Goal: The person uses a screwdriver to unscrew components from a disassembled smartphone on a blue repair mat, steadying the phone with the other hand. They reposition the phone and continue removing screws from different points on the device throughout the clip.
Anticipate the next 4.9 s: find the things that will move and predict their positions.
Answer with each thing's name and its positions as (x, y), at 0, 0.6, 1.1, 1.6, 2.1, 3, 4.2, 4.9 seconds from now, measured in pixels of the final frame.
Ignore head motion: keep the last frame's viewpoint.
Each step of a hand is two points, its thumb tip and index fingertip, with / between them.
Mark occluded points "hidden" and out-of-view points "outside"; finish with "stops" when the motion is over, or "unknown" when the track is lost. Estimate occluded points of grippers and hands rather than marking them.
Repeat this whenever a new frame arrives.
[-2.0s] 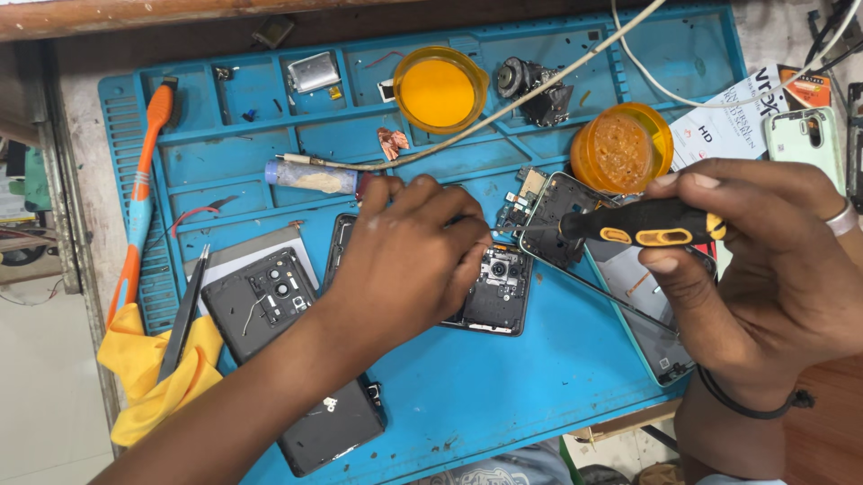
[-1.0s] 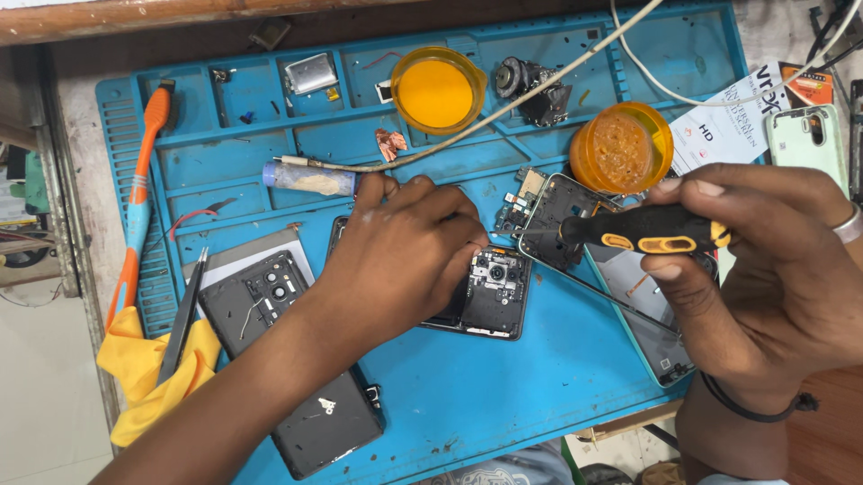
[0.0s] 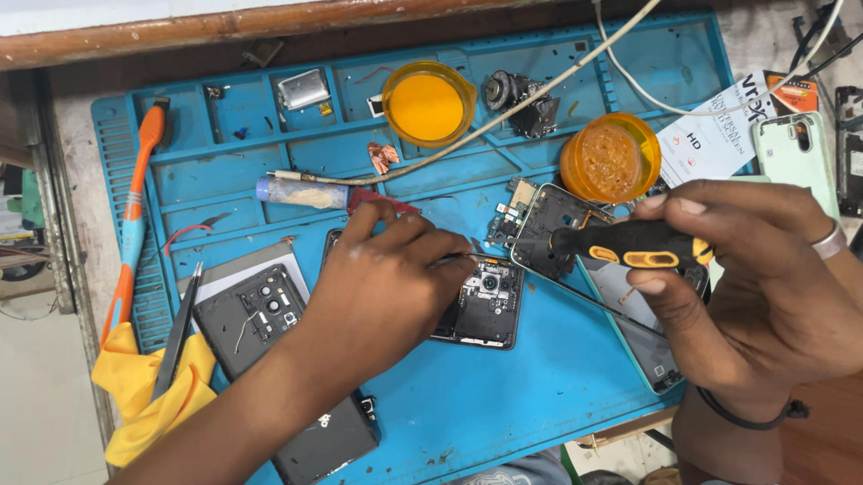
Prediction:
black and yellow screwdriver: (600, 242) (615, 243) (650, 285) (599, 410) (535, 392) (532, 372) (547, 386) (653, 299)
opened black smartphone with exposed circuit board: (421, 288) (438, 287) (440, 313) (462, 288) (435, 285) (437, 275) (441, 294) (488, 301)
left hand: (442, 287)/(457, 273) (472, 277)/(476, 266) (489, 320)/(506, 278) (550, 321)/(551, 261) (501, 312)/(494, 240) (508, 295)/(498, 202) (513, 308)/(510, 232) (551, 279)/(563, 235)
right hand: (636, 265)/(682, 216) (652, 255)/(702, 204) (721, 312)/(778, 259) (607, 437)/(627, 412) (576, 438)/(556, 461) (563, 425)/(558, 425) (570, 465)/(566, 447) (700, 292)/(710, 270)

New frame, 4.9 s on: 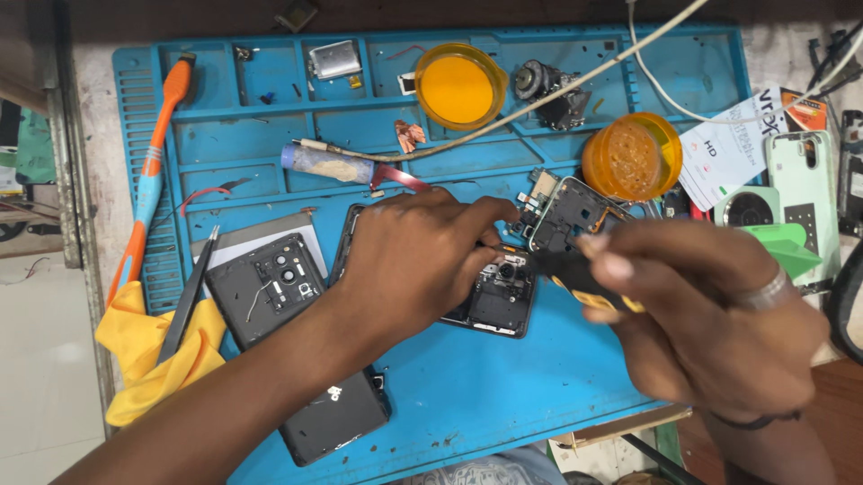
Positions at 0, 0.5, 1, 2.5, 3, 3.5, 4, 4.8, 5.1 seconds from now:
black and yellow screwdriver: (566, 269) (603, 249) (604, 237) (602, 240) (579, 232) (575, 236) (580, 254) (587, 244) (591, 242)
opened black smartphone with exposed circuit board: (434, 271) (459, 285) (462, 278) (459, 272) (455, 270) stops
left hand: (494, 255)/(507, 215) (512, 259)/(533, 224) (514, 248)/(532, 217) (515, 293)/(530, 236) (525, 258)/(514, 248) (490, 252)/(522, 252) (521, 253)/(516, 251) (514, 248)/(534, 250) (483, 251)/(536, 248)
right hand: (609, 268)/(609, 243) (614, 236)/(646, 191) (618, 228)/(653, 179) (618, 233)/(631, 187) (575, 245)/(630, 187) (606, 260)/(631, 207) (597, 285)/(635, 227) (604, 285)/(630, 239) (624, 269)/(635, 224)

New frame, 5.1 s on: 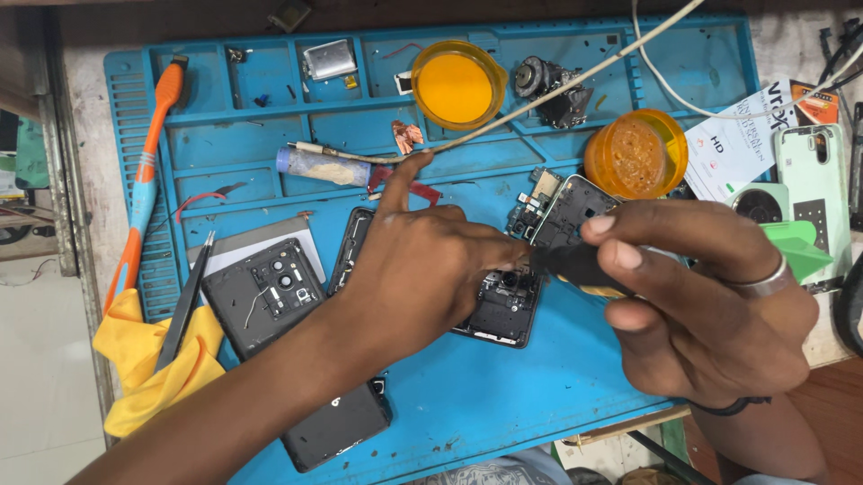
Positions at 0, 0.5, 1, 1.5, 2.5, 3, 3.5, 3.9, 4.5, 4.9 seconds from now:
black and yellow screwdriver: (569, 263) (563, 264) (566, 260) (557, 256) (558, 335) (566, 320) (557, 328) (640, 382) (716, 361) (711, 379)
opened black smartphone with exposed circuit board: (437, 278) (436, 277) (436, 279) (433, 279) (428, 281) (428, 281) (428, 281) (428, 281) (442, 297) (437, 305)
left hand: (463, 264)/(519, 260) (507, 257)/(513, 266) (495, 269)/(510, 263) (493, 262)/(516, 264) (225, 350)/(237, 335) (270, 301)/(265, 306) (271, 328)/(270, 317) (426, 378)/(424, 363) (524, 315)/(541, 305) (529, 317)/(551, 308)
right hand: (603, 293)/(616, 243) (581, 308)/(606, 257) (616, 250)/(614, 233) (600, 266)/(600, 237) (606, 351)/(629, 332) (599, 340)/(612, 342) (584, 353)/(605, 360) (689, 441)/(737, 415) (755, 395)/(803, 366) (748, 416)/(810, 387)

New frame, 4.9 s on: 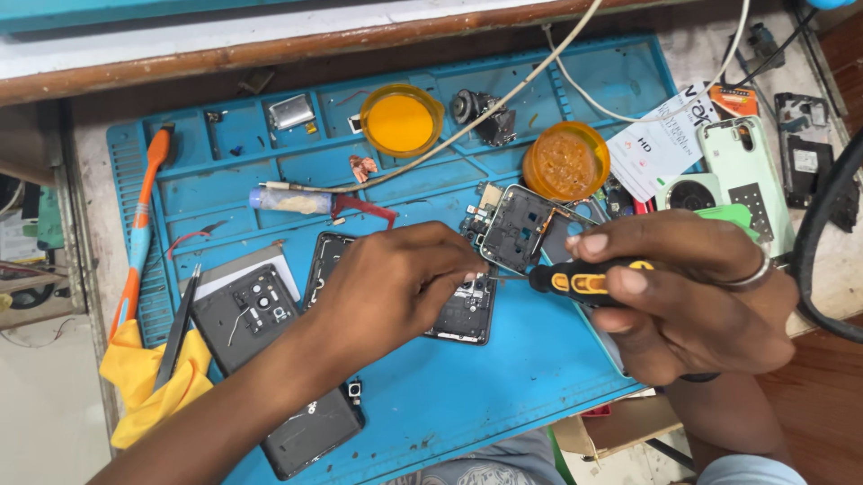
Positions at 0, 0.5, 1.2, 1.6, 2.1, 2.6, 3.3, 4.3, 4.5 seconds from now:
black and yellow screwdriver: (565, 280) (582, 290) (559, 304) (558, 294) (534, 281) (526, 276) (531, 281) (537, 283) (583, 276)
left hand: (463, 277)/(480, 267) (459, 289)/(477, 236) (462, 301)/(484, 255) (469, 295)/(483, 261) (490, 291)/(502, 260) (491, 285)/(500, 266) (493, 293)/(499, 275) (485, 303)/(495, 274) (482, 311)/(491, 285)
right hand: (594, 303)/(625, 271) (639, 310)/(683, 261) (610, 343)/(622, 295) (593, 322)/(628, 275) (530, 317)/(556, 270) (517, 307)/(541, 257) (522, 314)/(542, 264) (542, 305)/(567, 262) (608, 283)/(644, 236)

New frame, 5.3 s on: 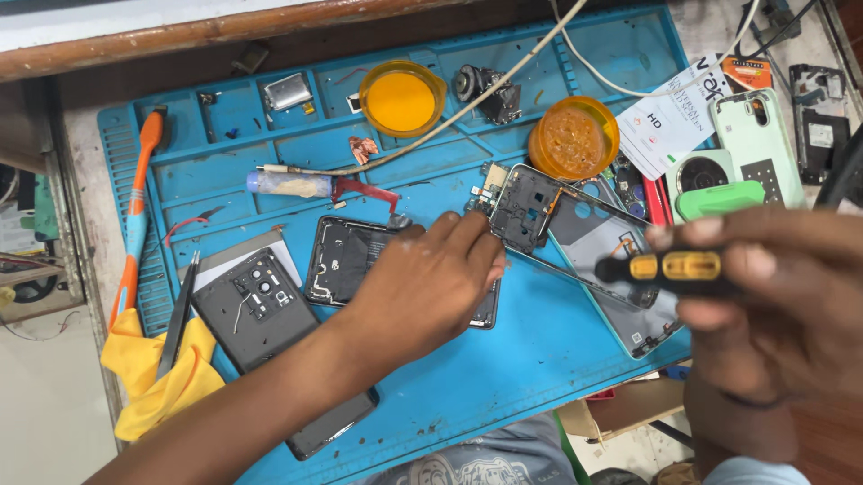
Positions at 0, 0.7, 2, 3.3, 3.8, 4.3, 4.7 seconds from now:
black and yellow screwdriver: (641, 269) (603, 341) (615, 361) (647, 381) (656, 375) (645, 376) (624, 373)
opened black smartphone with exposed circuit board: (402, 272) (388, 293) (375, 304) stops
left hand: (495, 273)/(481, 259) (436, 375)/(484, 276) (473, 319)/(464, 302) (469, 312)/(466, 301) (473, 313)/(452, 298) (471, 320)/(462, 302) (471, 318)/(462, 303)
right hand: (680, 284)/(740, 225) (636, 370)/(681, 359) (650, 395)/(727, 391) (774, 419)/(678, 359) (694, 400)/(799, 422) (676, 385)/(705, 347) (688, 427)/(749, 392)

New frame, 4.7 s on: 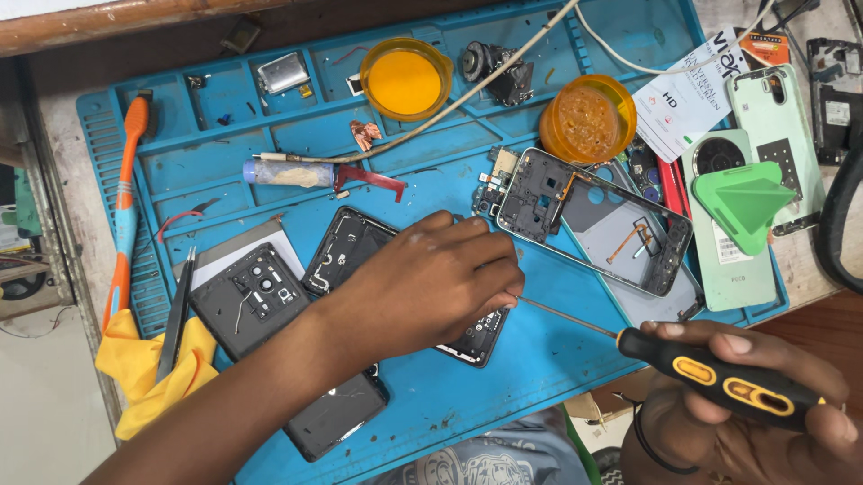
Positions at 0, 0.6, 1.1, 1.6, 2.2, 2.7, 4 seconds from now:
black and yellow screwdriver: (670, 358) (653, 358) (672, 364) (662, 378) (649, 356) (602, 312) (596, 313)
left hand: (510, 304)/(499, 289) (514, 314)/(508, 297) (515, 312)/(509, 297) (493, 311)/(513, 301) (511, 308)/(516, 297) (504, 305)/(508, 299) (479, 302)/(509, 290)
right hand: (743, 413)/(810, 376) (809, 424)/(721, 357) (833, 429)/(723, 370) (828, 444)/(725, 378) (658, 388)/(780, 382) (631, 307)/(664, 301) (625, 304)/(656, 302)

